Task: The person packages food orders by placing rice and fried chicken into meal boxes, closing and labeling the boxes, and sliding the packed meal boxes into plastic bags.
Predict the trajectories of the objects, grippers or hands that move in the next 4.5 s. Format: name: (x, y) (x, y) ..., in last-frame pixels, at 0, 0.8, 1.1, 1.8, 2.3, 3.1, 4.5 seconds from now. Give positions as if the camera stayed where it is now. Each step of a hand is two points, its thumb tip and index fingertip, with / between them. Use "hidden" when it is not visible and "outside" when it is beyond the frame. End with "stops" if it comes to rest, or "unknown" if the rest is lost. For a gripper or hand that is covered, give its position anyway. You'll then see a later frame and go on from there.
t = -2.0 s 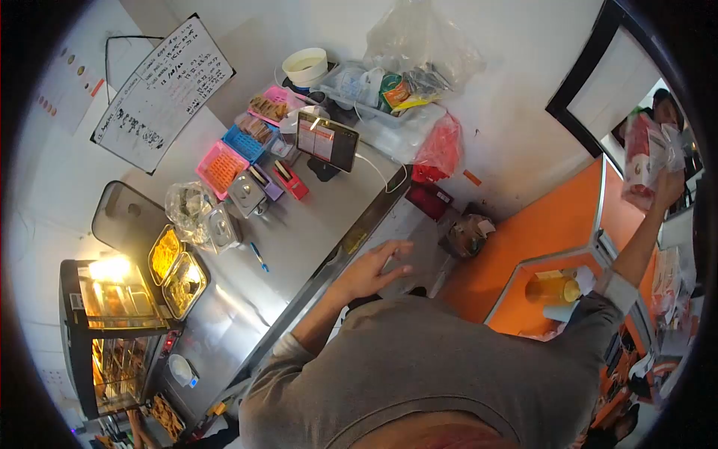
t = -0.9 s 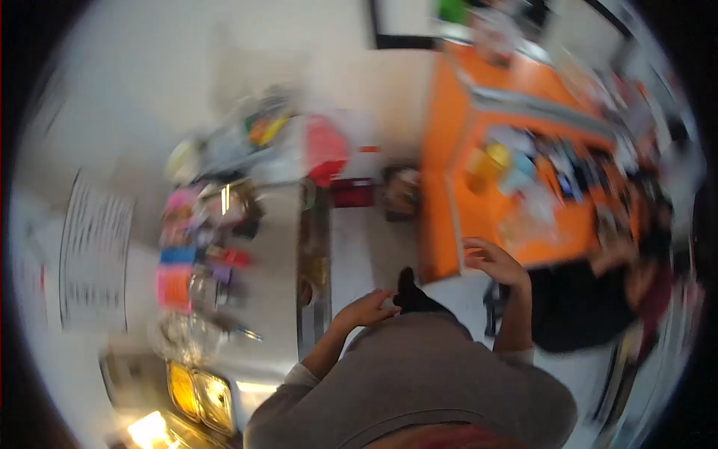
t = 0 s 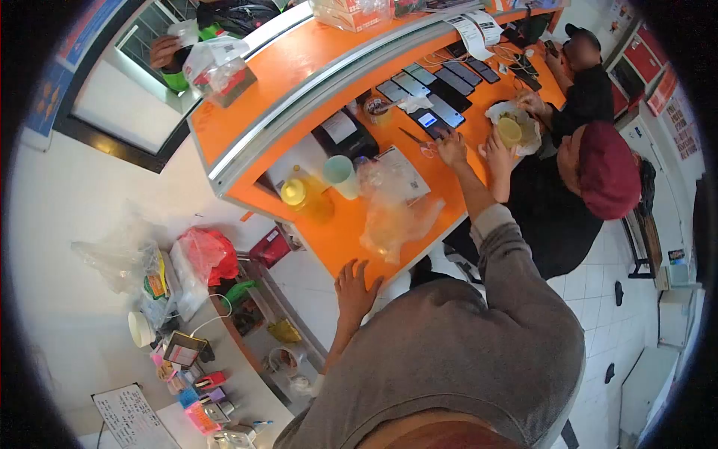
white printed receipt: (340, 126) (343, 134) (341, 129) (377, 83) (278, 74) (308, 76) (331, 98)
left hand: (379, 280)/(363, 263) (392, 141)/(363, 128) (393, 147)/(362, 138) (401, 132)/(383, 121) (257, 51)/(261, 52) (339, 104)/(330, 81) (350, 173)/(299, 168)
right hand: (436, 140)/(438, 132) (331, 107)/(331, 95) (339, 120)/(332, 113) (388, 94)/(354, 56) (313, 92)/(306, 79) (344, 138)/(346, 145) (378, 140)/(367, 110)

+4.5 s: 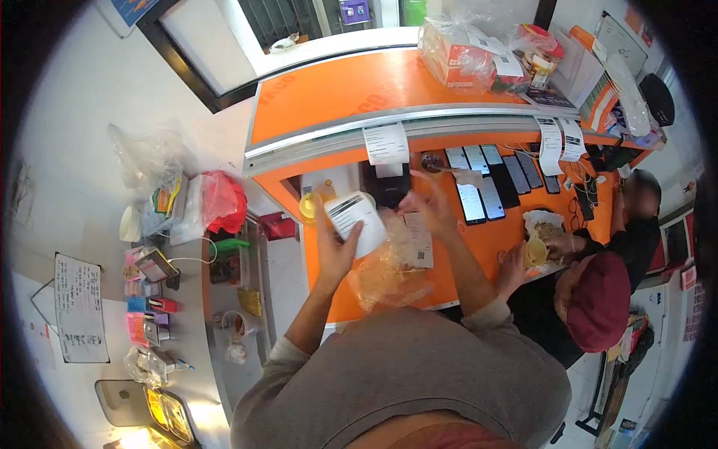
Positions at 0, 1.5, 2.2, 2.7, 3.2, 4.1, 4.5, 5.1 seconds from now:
white order slip with black header: (357, 222) (320, 277) (322, 277) (323, 277) (323, 278) (211, 295) (205, 327) (296, 349)
white printed receipt: (389, 169) (387, 169) (409, 192) (445, 138) (427, 140) (434, 137) stops
left hand: (362, 225)/(322, 195) (338, 287)/(319, 272) (337, 287)/(320, 273) (338, 286)/(320, 273) (338, 286)/(322, 272) (227, 297)/(195, 294) (235, 328)/(187, 323) (315, 358)/(301, 342)
right hand: (406, 206)/(413, 172) (393, 155)/(396, 138) (437, 184)/(438, 181) (448, 122)/(444, 112) (433, 140)/(436, 126) (391, 179)/(387, 167) (392, 170)/(383, 157) (392, 171)/(393, 166)

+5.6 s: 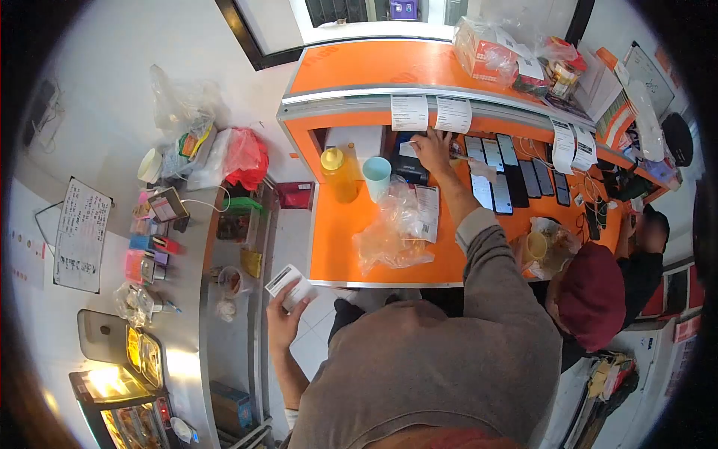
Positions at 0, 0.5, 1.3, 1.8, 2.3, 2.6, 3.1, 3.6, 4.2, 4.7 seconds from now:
white order slip with black header: (292, 288) (305, 280) (310, 280) (235, 369) outside outside outside hidden hidden hidden
white order slip with black header: (408, 149) (415, 164) (441, 179) (229, 330) (167, 388) (140, 411) outside stops
left hand: (307, 300)/(298, 282) (320, 293)/(315, 277) (324, 293)/(321, 278) (247, 377)/(242, 366) outside/(216, 446) outside outside unknown
right hand: (413, 145)/(414, 140) (427, 173)/(427, 170) (443, 181)/(447, 175) (231, 334)/(217, 303) (163, 396)/(155, 386) (136, 416)/(132, 414) unknown

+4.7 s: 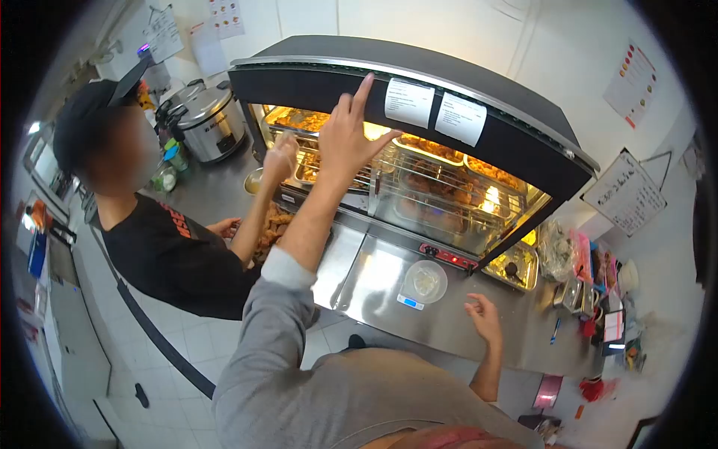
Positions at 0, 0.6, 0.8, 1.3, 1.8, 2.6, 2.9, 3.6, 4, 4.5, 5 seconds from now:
red and white paper meal box: hidden hidden hidden hidden (149, 145) (149, 145) (149, 147) (147, 142) (124, 121) (162, 193) (176, 190)
left hand: (399, 132)/(369, 77) (243, 384)/(236, 374) (204, 381)/(199, 371) (146, 312)/(147, 313) (148, 325)/(151, 328) (125, 168)/(125, 167) (134, 153)/(136, 152) (144, 154)/(145, 155) (142, 148)/(144, 147) (134, 132)/(135, 130) (166, 123)/(171, 112)
right hand: (466, 307)/(468, 297) (280, 357)/(288, 355) (220, 380)/(222, 374) (171, 334)/(176, 331) (117, 257)/(120, 253) (131, 149)/(133, 150) (143, 146)/(147, 148) (139, 141)/(143, 142) (113, 130)/(115, 131) (153, 187)/(155, 190) (163, 179)/(171, 181)

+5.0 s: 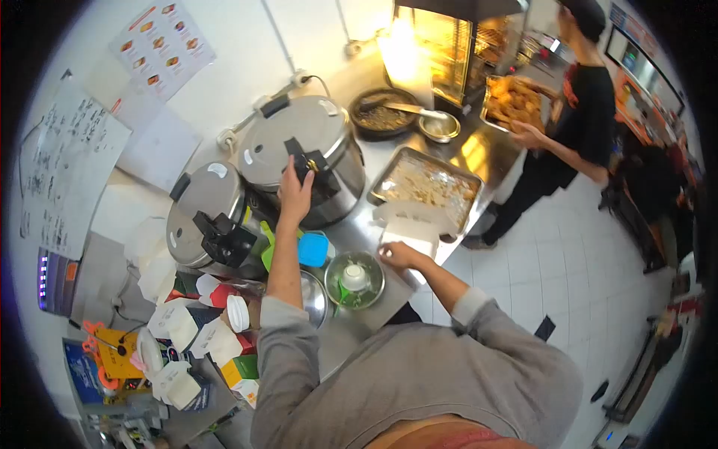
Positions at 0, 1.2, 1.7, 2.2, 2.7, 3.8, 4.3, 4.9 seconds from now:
red and white paper meal box: (411, 233) (406, 241) (406, 241) (458, 257) (591, 233) (576, 119) (521, 102) (520, 101)
steel rice cooker lid: (292, 138) (270, 89) (302, 132) stops
paper-wrapped rice portion: hidden (309, 163) (449, 247) (530, 270) (592, 239) (595, 112) (521, 107) (521, 107)
left hand: (311, 174)/(290, 156) (249, 59)/(235, 45) (356, 212)/(338, 204) (432, 257)/(425, 248) (581, 225)/(577, 220) (570, 121)/(568, 121) (522, 108)/(517, 112) (542, 70)/(539, 70)
right hand: (380, 258)/(379, 252) (305, 168)/(301, 157) (444, 230)/(439, 229) (541, 265)/(542, 254) (605, 229)/(606, 219) (599, 106)/(597, 103) (520, 83)/(517, 86) (520, 78)/(516, 81)

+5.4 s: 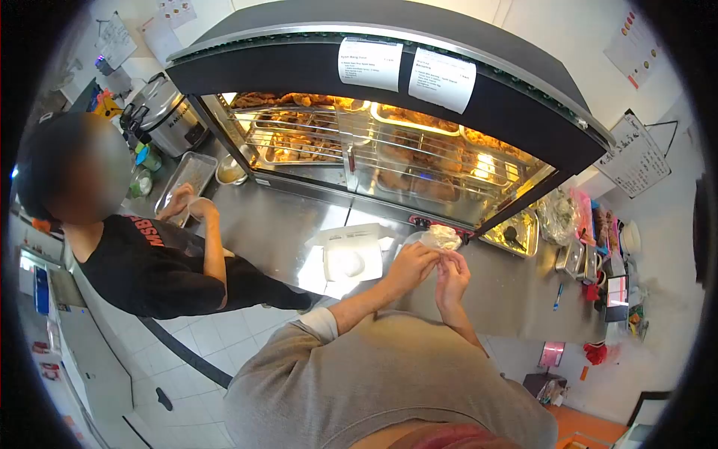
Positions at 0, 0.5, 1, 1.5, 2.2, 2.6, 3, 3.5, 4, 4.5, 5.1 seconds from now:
food warmer sliding glass door: (432, 174) (432, 174) (432, 174) (432, 174) (432, 174) (446, 170) (445, 167) (378, 162) stops
left hand: (437, 265)/(437, 256) (433, 271)/(435, 263) (449, 291)/(447, 290) (482, 302)/(480, 298) (495, 284)/(495, 278) (509, 213)/(499, 202) (492, 208)/(484, 197) (404, 209)/(391, 203) (314, 283)/(309, 284) (335, 268)/(319, 264) (330, 264)/(329, 266)
right hand: (449, 258)/(449, 253) (448, 256)/(447, 247) (458, 253)/(452, 246) (492, 265)/(496, 254) (522, 256)/(517, 244) (506, 246)/(499, 240) (484, 235)/(484, 227) (443, 177)/(454, 171) (439, 153)/(450, 155) (446, 162)/(451, 157) (473, 171)/(480, 170)

